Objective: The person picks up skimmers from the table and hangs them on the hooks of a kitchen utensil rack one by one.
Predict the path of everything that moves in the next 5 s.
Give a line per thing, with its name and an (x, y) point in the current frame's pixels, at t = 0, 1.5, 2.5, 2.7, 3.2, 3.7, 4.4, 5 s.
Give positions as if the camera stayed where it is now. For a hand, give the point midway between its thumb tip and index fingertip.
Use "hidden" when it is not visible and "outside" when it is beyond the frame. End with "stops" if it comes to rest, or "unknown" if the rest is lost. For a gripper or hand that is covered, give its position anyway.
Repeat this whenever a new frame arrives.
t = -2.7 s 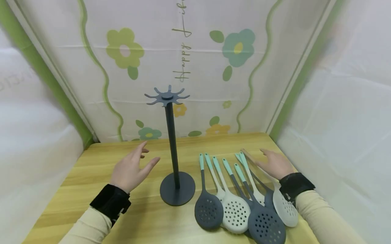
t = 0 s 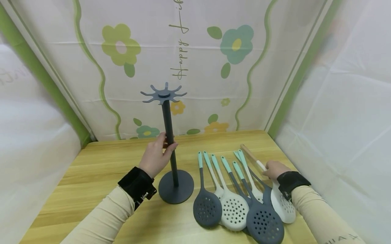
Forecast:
white skimmer with wooden handle: (271, 178) (266, 170) (258, 166) (257, 166) (253, 166) (251, 167) (248, 166) (247, 166)
right hand: (267, 176) (260, 167) (252, 165) (250, 165) (247, 166) (247, 167) (244, 166) (242, 166)

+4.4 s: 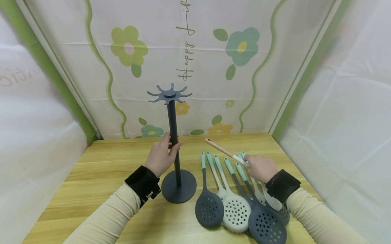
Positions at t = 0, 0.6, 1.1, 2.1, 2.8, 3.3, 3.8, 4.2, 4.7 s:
white skimmer with wooden handle: (251, 168) (250, 167) (249, 167) (247, 163) (245, 160) (242, 157) (238, 154) (235, 151) (230, 149)
right hand: (247, 168) (245, 168) (244, 166) (242, 163) (242, 160) (239, 159) (236, 155) (232, 152) (227, 152)

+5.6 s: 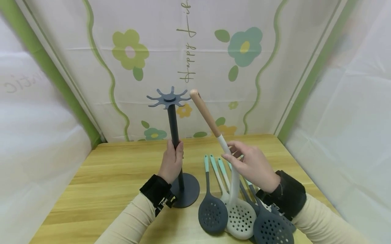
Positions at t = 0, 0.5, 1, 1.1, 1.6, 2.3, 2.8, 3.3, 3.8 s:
white skimmer with wooden handle: (227, 148) (224, 147) (222, 147) (222, 147) (217, 148) (208, 147) (203, 146) (197, 146) (194, 146)
right hand: (224, 153) (222, 151) (220, 151) (220, 152) (215, 152) (206, 156) (200, 154) (196, 154) (195, 155)

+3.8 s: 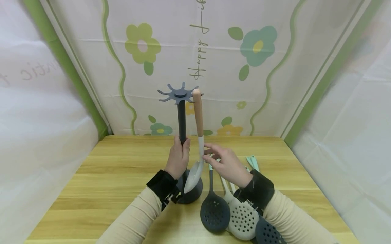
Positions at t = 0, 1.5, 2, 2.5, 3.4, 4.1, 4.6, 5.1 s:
right hand: (201, 153) (212, 160) (221, 160) (226, 162) (236, 167) (246, 172) (251, 174) (257, 179)

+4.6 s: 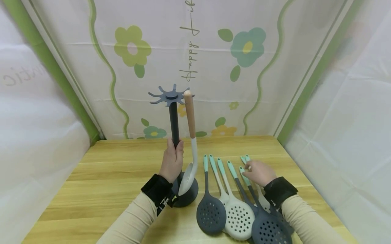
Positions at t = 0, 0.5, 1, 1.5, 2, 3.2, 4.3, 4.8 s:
right hand: (245, 174) (252, 178) (255, 179) (257, 180) (262, 184) (264, 185) unknown

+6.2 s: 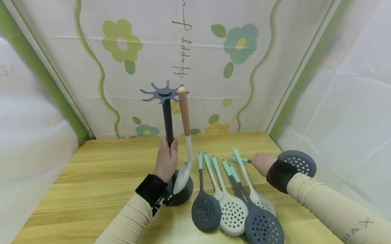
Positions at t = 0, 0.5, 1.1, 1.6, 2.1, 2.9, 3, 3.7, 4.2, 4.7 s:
dark gray skimmer with mint handle: (271, 163) (277, 160) (273, 165) (272, 167) (271, 163) (266, 163) (265, 162) (259, 158) (256, 155) (252, 153)
right hand: (260, 168) (266, 164) (262, 167) (261, 168) (262, 164) (258, 163) (259, 162) (258, 158) (256, 153) (252, 151)

